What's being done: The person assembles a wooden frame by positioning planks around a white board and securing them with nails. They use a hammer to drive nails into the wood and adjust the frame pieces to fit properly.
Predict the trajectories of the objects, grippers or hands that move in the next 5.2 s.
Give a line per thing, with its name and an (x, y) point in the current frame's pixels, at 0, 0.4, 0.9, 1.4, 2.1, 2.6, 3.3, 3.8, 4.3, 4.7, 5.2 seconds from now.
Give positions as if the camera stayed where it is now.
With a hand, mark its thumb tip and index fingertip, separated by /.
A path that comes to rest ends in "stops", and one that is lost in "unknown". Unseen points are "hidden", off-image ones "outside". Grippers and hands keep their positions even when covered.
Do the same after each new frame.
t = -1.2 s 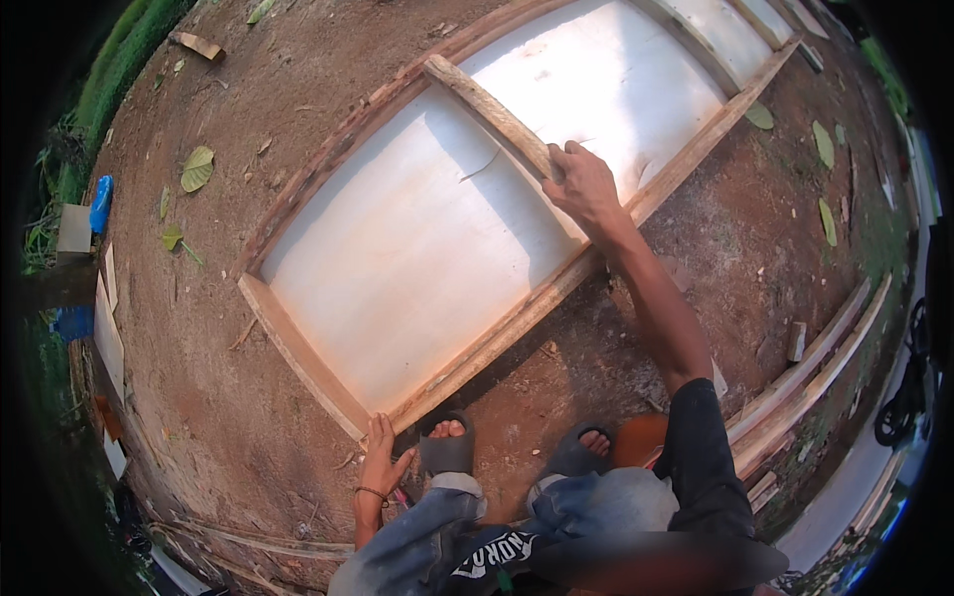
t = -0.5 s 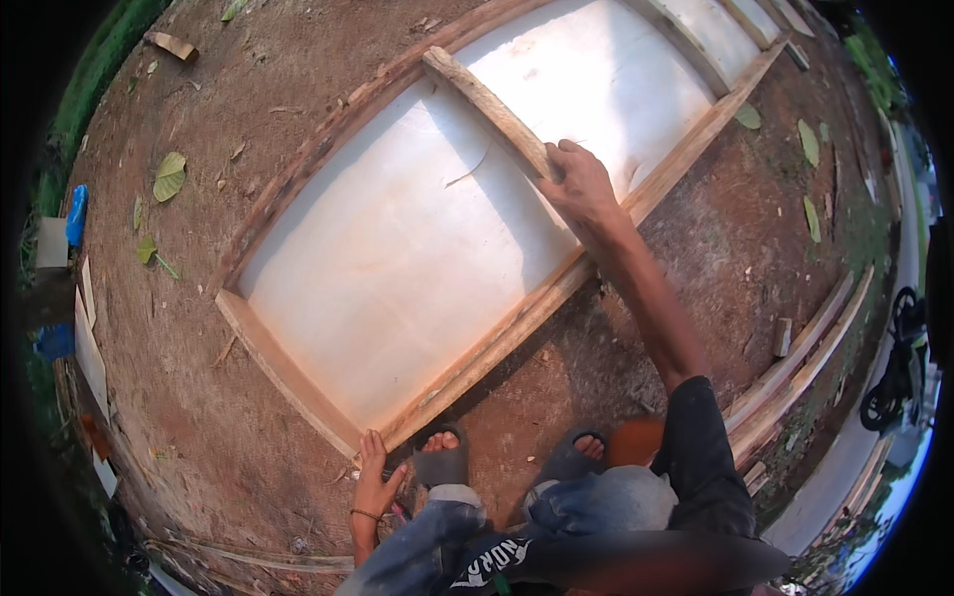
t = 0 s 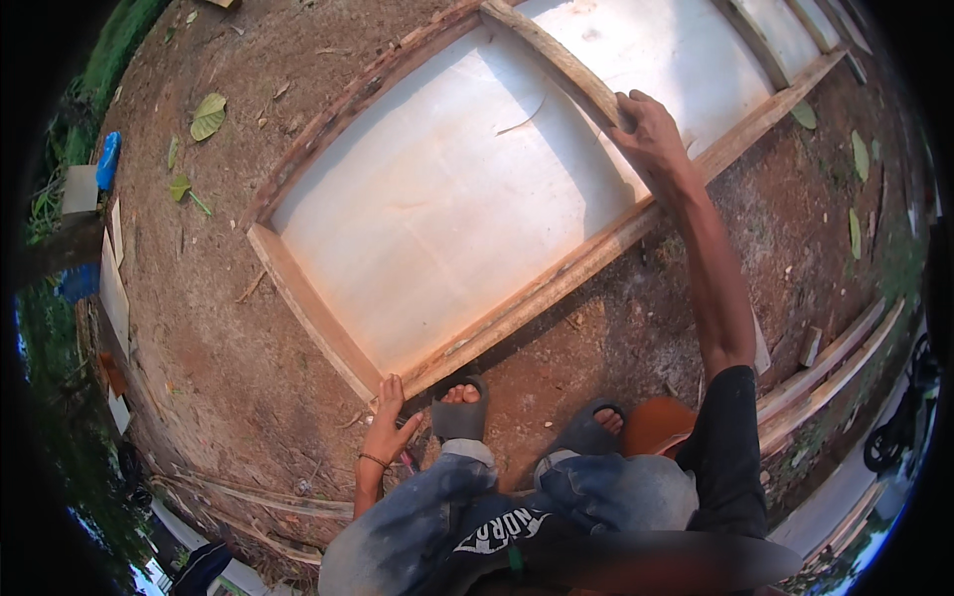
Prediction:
long wooden plank: (641, 142) (649, 147) (669, 187) (669, 187) (665, 180) (676, 196) (679, 200) (681, 202) (680, 199) (682, 202) (625, 140)
small metal nail: hidden hidden hidden (650, 282) (636, 212) (646, 196) (645, 196) (644, 205) (655, 202) (644, 245) hidden
left hand: (420, 418)/(395, 377) (421, 415)/(396, 374) (419, 418)/(386, 373) (471, 358)/(456, 316) (635, 171)/(673, 134) (642, 189)/(680, 159) (640, 187)/(679, 156) (640, 189)/(681, 157) (643, 187)/(680, 155) (644, 189)/(682, 156) (635, 167)/(670, 137)
right hand: (616, 125)/(630, 119) (615, 126)/(627, 115) (699, 164)/(709, 136) (649, 288)/(656, 284) (639, 219)/(629, 219) (645, 197)/(637, 201) (647, 197)/(640, 198) (645, 208)/(639, 213) (654, 203)/(647, 202) (641, 253)/(633, 251) (757, 475)/(768, 465)

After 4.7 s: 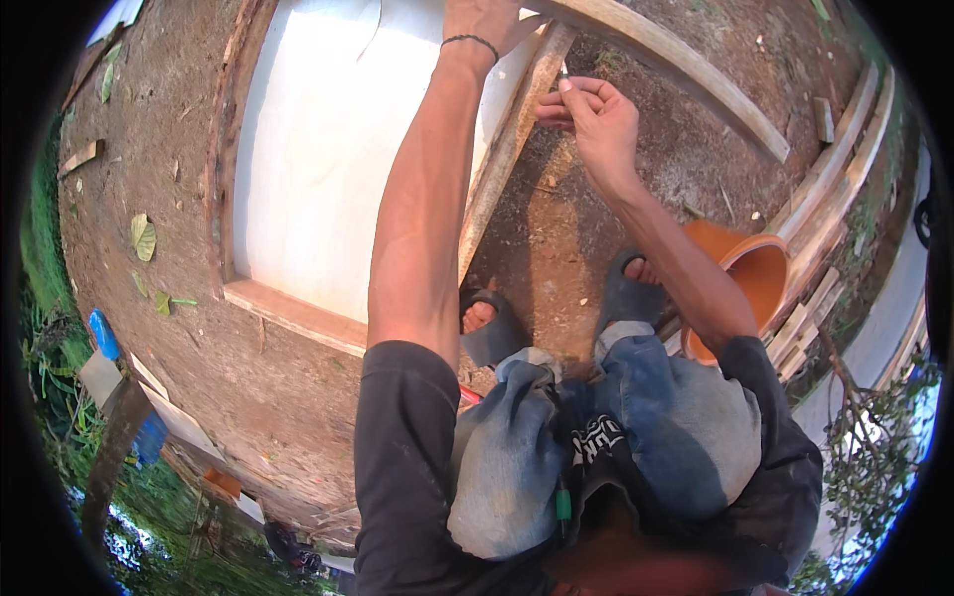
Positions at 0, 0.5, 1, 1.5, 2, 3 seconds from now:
long wooden plank: (599, 13) outside outside (508, 45) (455, 160) (461, 189)
orange bucket of nails: (736, 286) (736, 286) (717, 282) (710, 275) (770, 229) (773, 162)
left hand: (537, 18)/outside (513, 3)/outside (478, 2)/outside (436, 89)/(449, 27) (436, 245)/(402, 201) (457, 267)/(398, 227)
right hand: (565, 81)/(558, 84) (826, 289)/(833, 273) (757, 321)/(775, 318) (720, 327)/(718, 311) (776, 298)/(774, 283) (700, 245)/(724, 222)

